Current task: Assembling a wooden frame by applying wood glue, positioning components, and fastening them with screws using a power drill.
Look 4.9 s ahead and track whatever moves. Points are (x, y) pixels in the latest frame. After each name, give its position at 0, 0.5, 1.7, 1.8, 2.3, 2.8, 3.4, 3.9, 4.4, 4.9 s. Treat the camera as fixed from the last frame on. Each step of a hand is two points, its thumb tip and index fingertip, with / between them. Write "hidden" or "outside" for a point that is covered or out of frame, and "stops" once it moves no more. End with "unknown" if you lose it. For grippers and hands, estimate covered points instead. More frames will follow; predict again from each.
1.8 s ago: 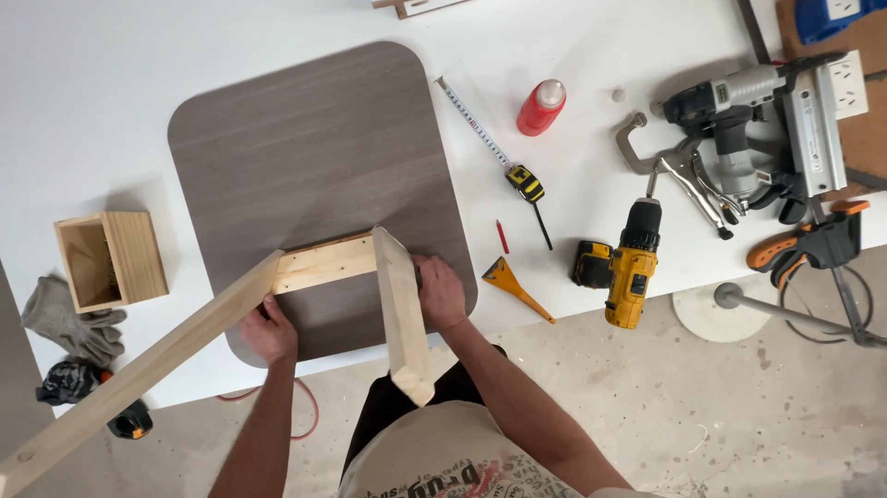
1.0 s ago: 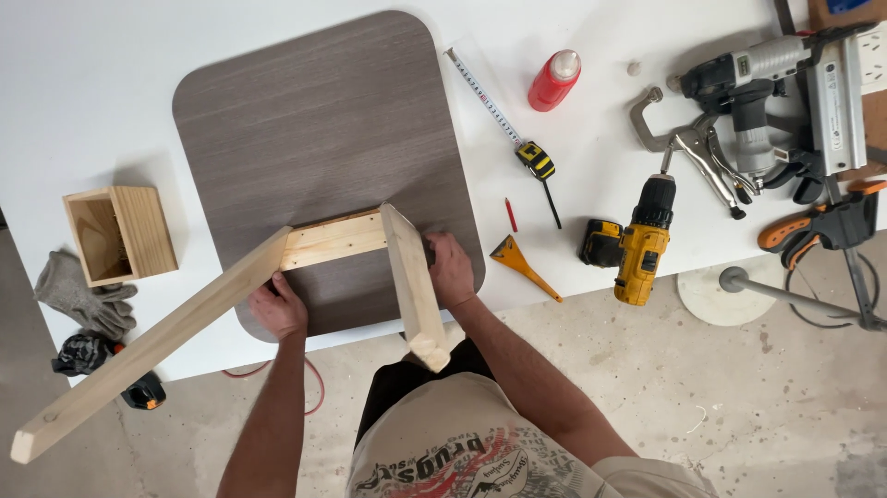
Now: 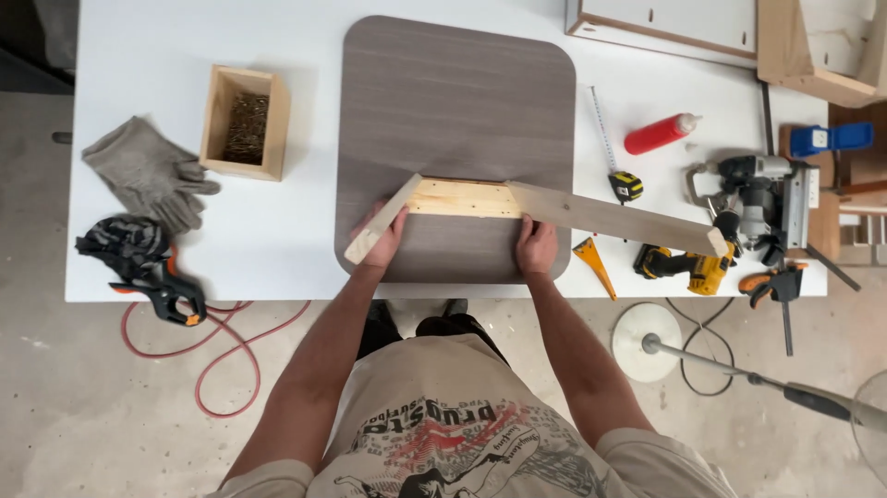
wooden leg frame: (463, 199) (460, 199) (462, 198) (462, 199) (462, 198) (460, 198) (464, 199) (438, 201) (462, 198) (466, 200)
right hand: (526, 218)/(536, 225) (517, 216)/(532, 227) (518, 214)/(533, 225) (519, 214)/(533, 224) (518, 215)/(532, 222) (519, 218)/(533, 222) (530, 232)/(532, 243) (542, 233)/(553, 224) (530, 224)/(536, 216) (523, 217)/(535, 232)

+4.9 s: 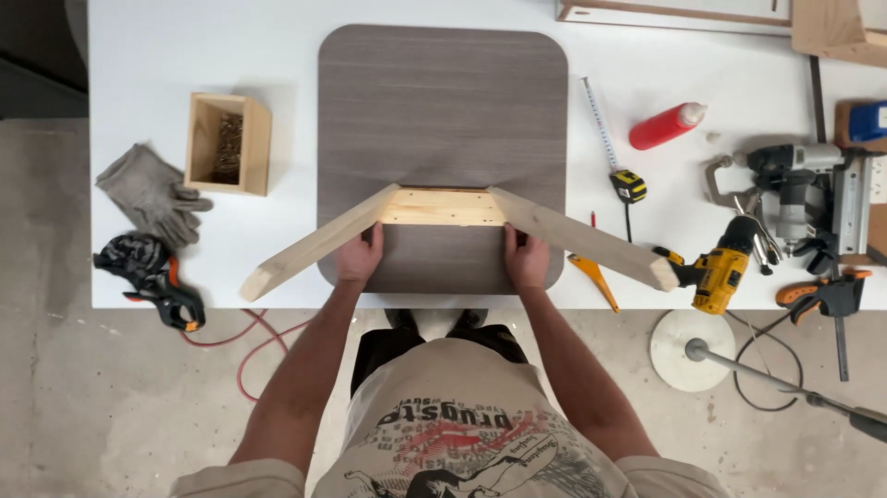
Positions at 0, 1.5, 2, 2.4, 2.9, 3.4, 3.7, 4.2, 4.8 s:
small bunch of screws: hidden hidden hidden hidden hidden hidden (230, 211) (425, 258) (423, 259)
left hand: (382, 224)/(365, 218) (435, 182)/(441, 156) (337, 292)/(343, 273) (238, 158)/(248, 152) (233, 170)/(237, 153) (233, 156)/(238, 151) (223, 210)/(223, 203) (429, 261)/(432, 255) (418, 268)/(417, 252)
right hand: (500, 224)/(515, 240) (443, 167)/(442, 160) (429, 181)/(431, 175) (444, 292)/(450, 294) (463, 321)/(465, 326) (463, 311)/(463, 317) (468, 300)/(465, 306) (456, 280)/(460, 276) (450, 283)/(455, 278)

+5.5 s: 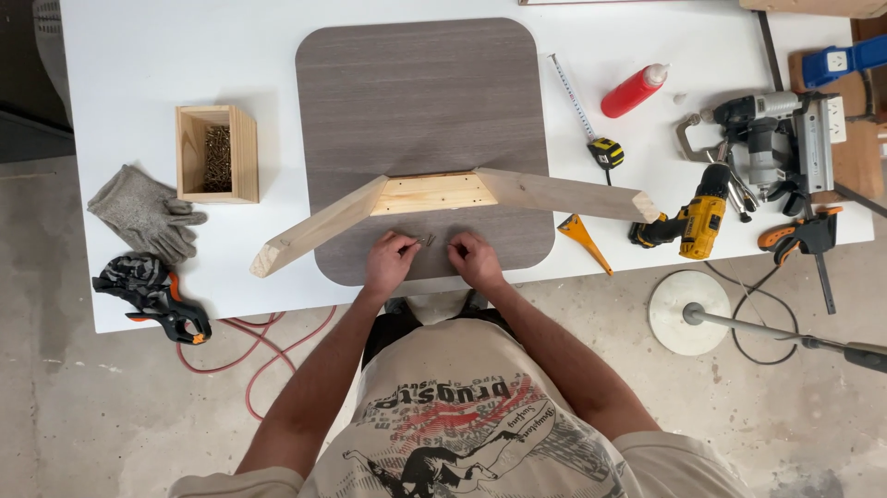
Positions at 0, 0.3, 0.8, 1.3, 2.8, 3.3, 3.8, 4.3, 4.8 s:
yellow cordless drill: (700, 219) (700, 219) (700, 219) (700, 219) (612, 312) (553, 300) (560, 313) (522, 222) (500, 185)
screw: hidden hidden hidden hidden (421, 232) (438, 255) (445, 283) (467, 210) hidden
left hand: (416, 244)/(415, 241) (413, 248)/(405, 233) (372, 264)/(370, 262) (229, 184)/(224, 190) (424, 232)/(424, 226) (429, 257)/(433, 247) (440, 289)/(446, 279) (479, 210)/(480, 206) (474, 199)/(486, 196)
right hand: (449, 247)/(451, 244) (451, 249)/(454, 243) (407, 262)/(405, 250) (444, 253)/(446, 251) (587, 316)/(595, 311) (516, 310)/(519, 314) (528, 322)/(542, 339) (516, 246)/(538, 248) (499, 212)/(515, 223)

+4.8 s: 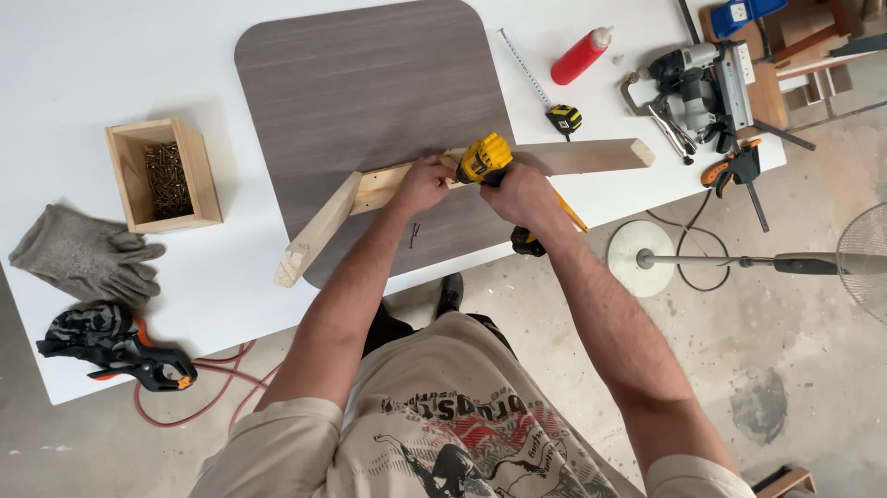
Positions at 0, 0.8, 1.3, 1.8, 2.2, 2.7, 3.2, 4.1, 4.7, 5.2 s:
yellow cordless drill: (486, 160) (486, 155) (484, 157) (481, 150) (482, 150) (484, 153) (485, 166) (540, 253) (522, 238) (515, 242)
left hand: (446, 183)/(457, 178) (443, 185)/(455, 179) (440, 180)/(448, 175) (446, 176)/(444, 176) (445, 173)/(443, 174) (446, 175)/(443, 176) (446, 175)/(442, 177) (404, 239)/(397, 238) (407, 211)/(404, 211) (409, 214)/(401, 215)
right hand: (486, 188)/(501, 197) (488, 182)/(501, 193) (486, 200)/(504, 206) (484, 196)/(502, 203) (483, 194)/(501, 199) (480, 191)/(499, 192) (474, 194)/(492, 196) (521, 273)/(522, 268) (502, 257)/(505, 246) (492, 263)/(497, 251)

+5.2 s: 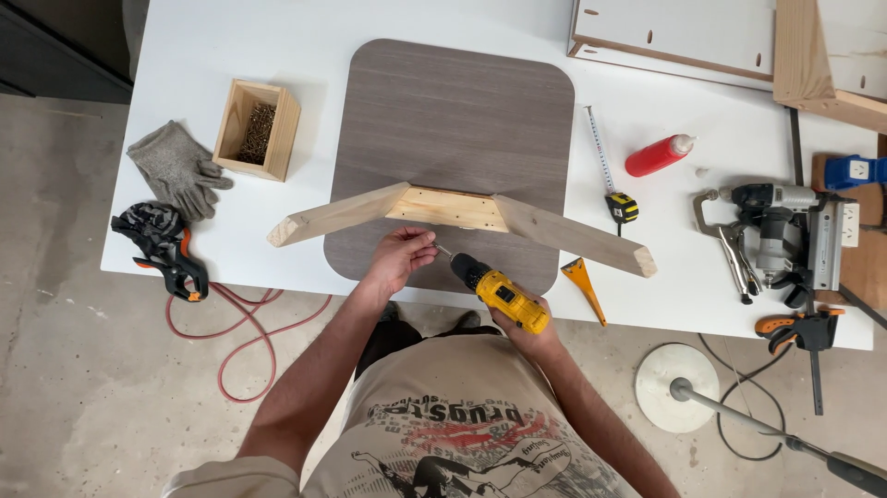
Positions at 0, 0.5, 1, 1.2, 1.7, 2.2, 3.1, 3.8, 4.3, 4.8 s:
yellow cordless drill: (504, 295) (454, 242) (426, 201) (412, 188) (403, 195) (409, 193) (412, 193) (494, 263) (514, 314) (514, 311)
screw: (434, 245) (414, 221) hidden hidden hidden hidden hidden hidden hidden hidden
left hand: (433, 235)/(428, 234) (399, 232)/(404, 227) (395, 228)/(393, 224) (396, 229)/(390, 229) (453, 246)/(447, 221) (457, 249)/(449, 219) (457, 249)/(447, 221) (441, 245)/(444, 218) (432, 253)/(432, 248) (435, 244)/(438, 235)
right hand: (483, 307)/(493, 299) (450, 264)/(463, 265) (421, 222)/(444, 222) (411, 212)/(433, 220) (413, 215)/(426, 223) (418, 211)/(431, 216) (426, 212)/(433, 213) (480, 279)/(491, 276) (490, 324)/(503, 329) (493, 321)/(503, 322)

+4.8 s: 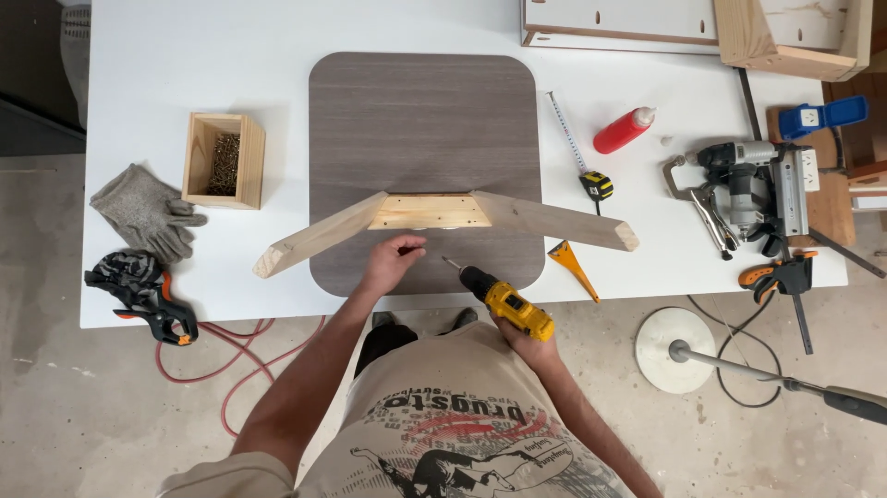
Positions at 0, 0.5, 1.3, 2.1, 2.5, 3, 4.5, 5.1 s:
yellow cordless drill: (510, 304) (514, 292) (485, 192) (481, 177) (481, 180) (476, 179) (517, 300) (513, 285)
left hand: (423, 250)/(424, 241) (425, 250)/(432, 244) (453, 204)/(467, 196) (457, 208)/(467, 197) (457, 209)/(467, 193) (455, 210)/(465, 195) (425, 244)/(431, 240) (419, 244)/(419, 236)
right hand: (491, 317)/(501, 317) (488, 304)/(502, 315) (480, 216)/(494, 229) (476, 207)/(484, 225) (478, 211)/(479, 226) (473, 209)/(475, 225) (501, 309)/(506, 312) (488, 297)/(498, 315)

